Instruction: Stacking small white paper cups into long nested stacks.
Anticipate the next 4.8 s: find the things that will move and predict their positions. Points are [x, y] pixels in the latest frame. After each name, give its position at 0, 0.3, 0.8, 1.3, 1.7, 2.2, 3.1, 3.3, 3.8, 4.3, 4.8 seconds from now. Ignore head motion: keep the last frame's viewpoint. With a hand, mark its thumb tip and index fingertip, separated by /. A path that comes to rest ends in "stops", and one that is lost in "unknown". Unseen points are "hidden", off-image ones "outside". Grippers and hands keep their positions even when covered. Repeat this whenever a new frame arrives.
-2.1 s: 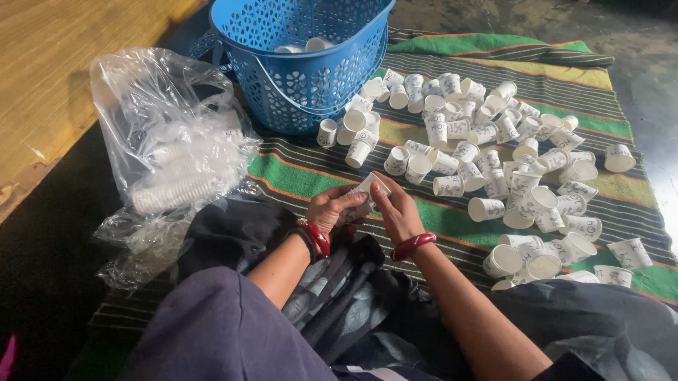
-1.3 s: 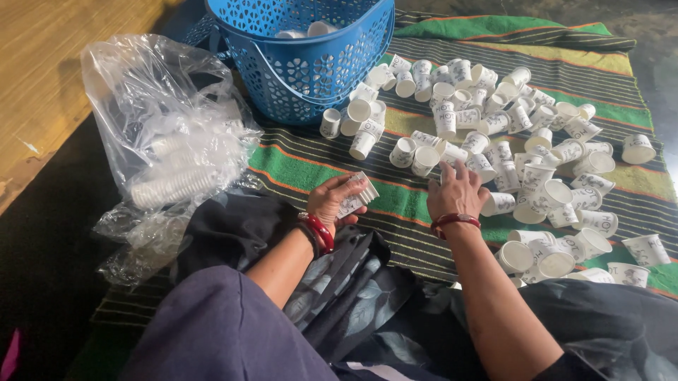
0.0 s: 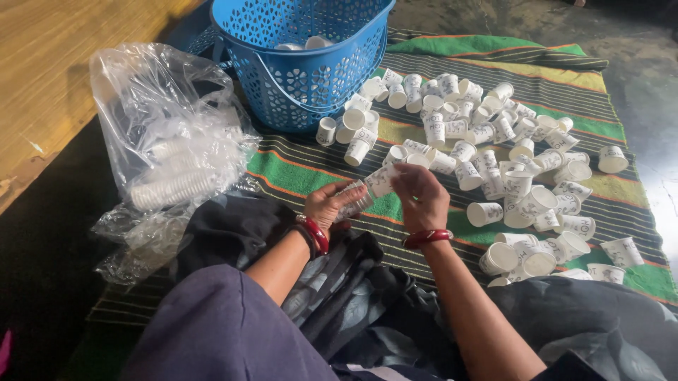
white paper cup: [381, 181] [364, 188] hidden hidden hidden hidden hidden hidden hidden hidden hidden
white paper cup: [484, 214] [484, 214] [484, 214] [453, 200] [430, 190] [403, 178] [388, 189] [387, 188] [388, 188] [382, 190] [376, 193]
left hand: [362, 189]/[358, 186] [360, 189]/[358, 185] [357, 186]/[356, 183] [358, 186]/[357, 183] [358, 186]/[357, 183] [358, 186]/[357, 183] [347, 188]/[357, 182] [348, 188]/[358, 183] stops
right hand: [394, 179]/[399, 166] [375, 190]/[378, 179] [386, 181]/[382, 177] [450, 242]/[455, 208] [464, 231]/[482, 213] [395, 186]/[417, 161] [388, 189]/[391, 175] [388, 187]/[390, 175] [387, 188]/[389, 176] [383, 190]/[385, 176] [393, 181]/[375, 185]

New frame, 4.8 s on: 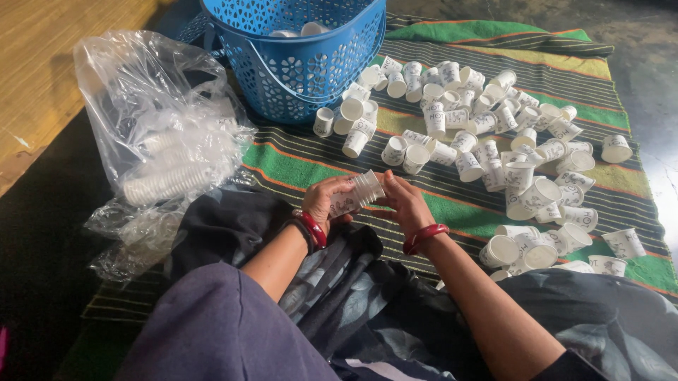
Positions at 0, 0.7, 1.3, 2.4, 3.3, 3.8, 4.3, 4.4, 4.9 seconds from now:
white paper cup: [500, 251] [500, 251] hidden [386, 182] [376, 186] hidden hidden hidden hidden
white paper cup: hidden hidden hidden [456, 228] [456, 228] [456, 228] [456, 228] [456, 228] [392, 221]
white paper cup: hidden hidden hidden [515, 234] [515, 234] [515, 234] [515, 234] [515, 234] [425, 207]
white paper cup: hidden hidden hidden [519, 259] [519, 259] [519, 259] [519, 259] [519, 259] [450, 233]
right hand: [390, 173]/[372, 177] [385, 182]/[376, 181] [470, 262]/[490, 237] [393, 189]/[405, 178] [383, 197]/[395, 197] [468, 152]/[478, 148] [565, 187]/[589, 192] [548, 193]/[567, 196] [453, 176]/[456, 184]

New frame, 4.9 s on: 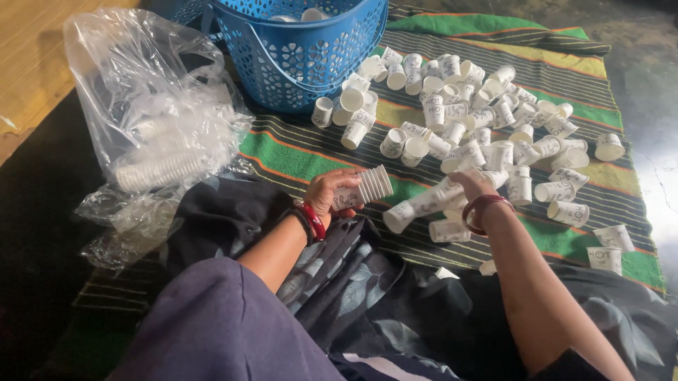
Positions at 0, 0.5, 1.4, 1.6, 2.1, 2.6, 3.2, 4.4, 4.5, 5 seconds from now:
white paper cup: hidden [444, 158] [403, 162] [402, 163] [393, 169] hidden hidden hidden hidden hidden
white paper cup: [426, 203] [413, 210] [413, 210] [413, 210] hidden hidden hidden [403, 161] [403, 161] [381, 171]
white paper cup: [449, 230] [422, 219] [422, 219] [422, 219] [422, 219] [422, 219] [422, 219] [422, 219] [422, 219] [414, 224]
right hand: [454, 173]/[456, 181] [426, 168]/[446, 153] [392, 173]/[412, 146] [391, 172]/[410, 147] [390, 171]/[402, 154] [407, 180]/[413, 177] [410, 198]/[409, 196] [418, 158]/[425, 145] [418, 159]/[424, 145] [390, 173]/[395, 153]

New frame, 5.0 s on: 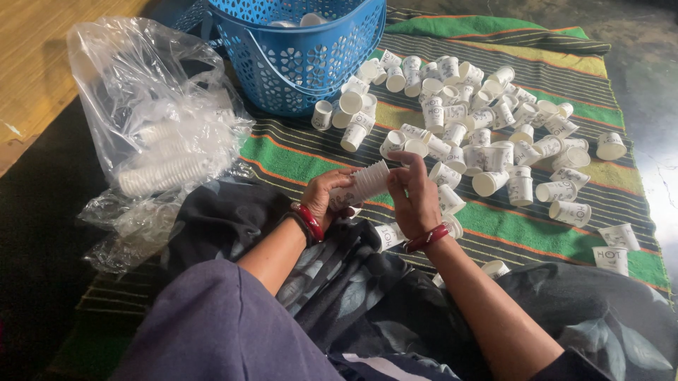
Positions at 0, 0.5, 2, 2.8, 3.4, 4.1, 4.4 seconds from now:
white paper cup: [389, 236] [389, 236] [389, 236] [389, 236] [382, 241] [427, 165] [418, 173]
white paper cup: [409, 227] [408, 231] [397, 168] hidden hidden hidden hidden
right hand: [390, 176]/[394, 156] [392, 213]/[408, 207] [410, 162]/[412, 163] [375, 224]/[400, 209] [385, 250]/[363, 220] [435, 175]/[430, 149] [429, 175]/[414, 150]

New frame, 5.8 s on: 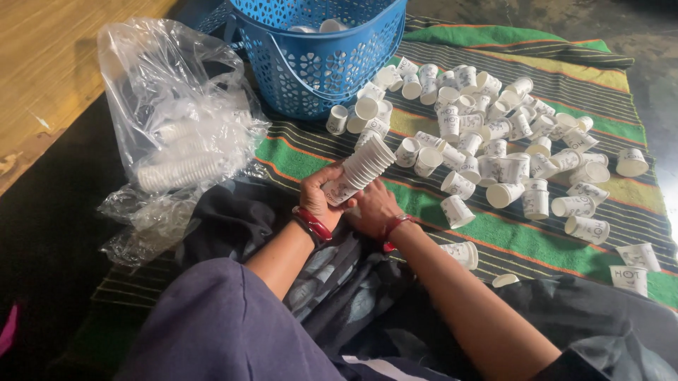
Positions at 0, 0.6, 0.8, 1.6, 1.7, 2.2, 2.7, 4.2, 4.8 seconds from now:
stack of nested paper cups: [359, 170] [361, 175] [363, 176] [378, 186] [377, 185] [372, 185] [376, 186] stops
white paper cup: hidden [390, 205] [418, 191] [425, 166] [424, 168] [399, 172] hidden hidden hidden
white paper cup: [457, 212] [457, 212] [457, 212] [457, 212] [457, 212] [457, 212] [452, 201] [406, 173] hidden
left hand: [334, 167]/[349, 164] [340, 167]/[353, 167] [344, 168]/[355, 169] [359, 179]/[370, 175] [357, 178]/[370, 173] [354, 179]/[365, 174] [358, 178]/[367, 177] stops
right hand: [345, 217]/[345, 184] [387, 210]/[387, 201] [414, 194]/[407, 183] [443, 161]/[440, 142] [441, 161]/[437, 143] [409, 176]/[406, 153] [435, 211]/[459, 188] [411, 175]/[411, 151] [449, 230]/[452, 227]

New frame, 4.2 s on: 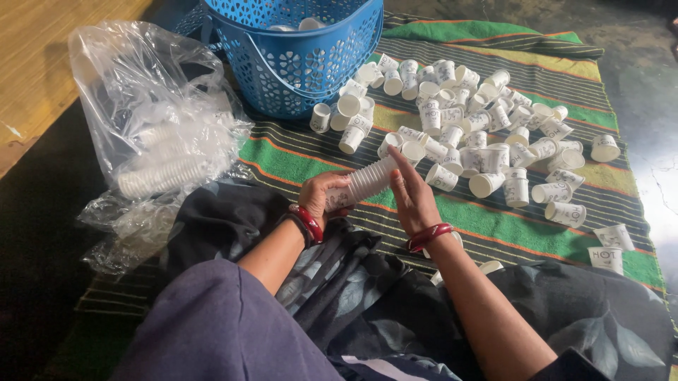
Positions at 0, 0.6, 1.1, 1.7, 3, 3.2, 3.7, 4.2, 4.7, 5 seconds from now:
white paper cup: hidden [420, 246] [420, 246] [420, 246] [420, 246] [423, 226] [431, 167] [399, 176] hidden hidden
right hand: [394, 171]/[394, 147] [436, 224]/[438, 221] [417, 225]/[415, 209] [424, 161]/[428, 146] [399, 213]/[423, 197] [398, 246]/[410, 220] [426, 156]/[457, 153] [402, 167]/[402, 154] [403, 252]/[426, 228] [409, 269]/[422, 245]

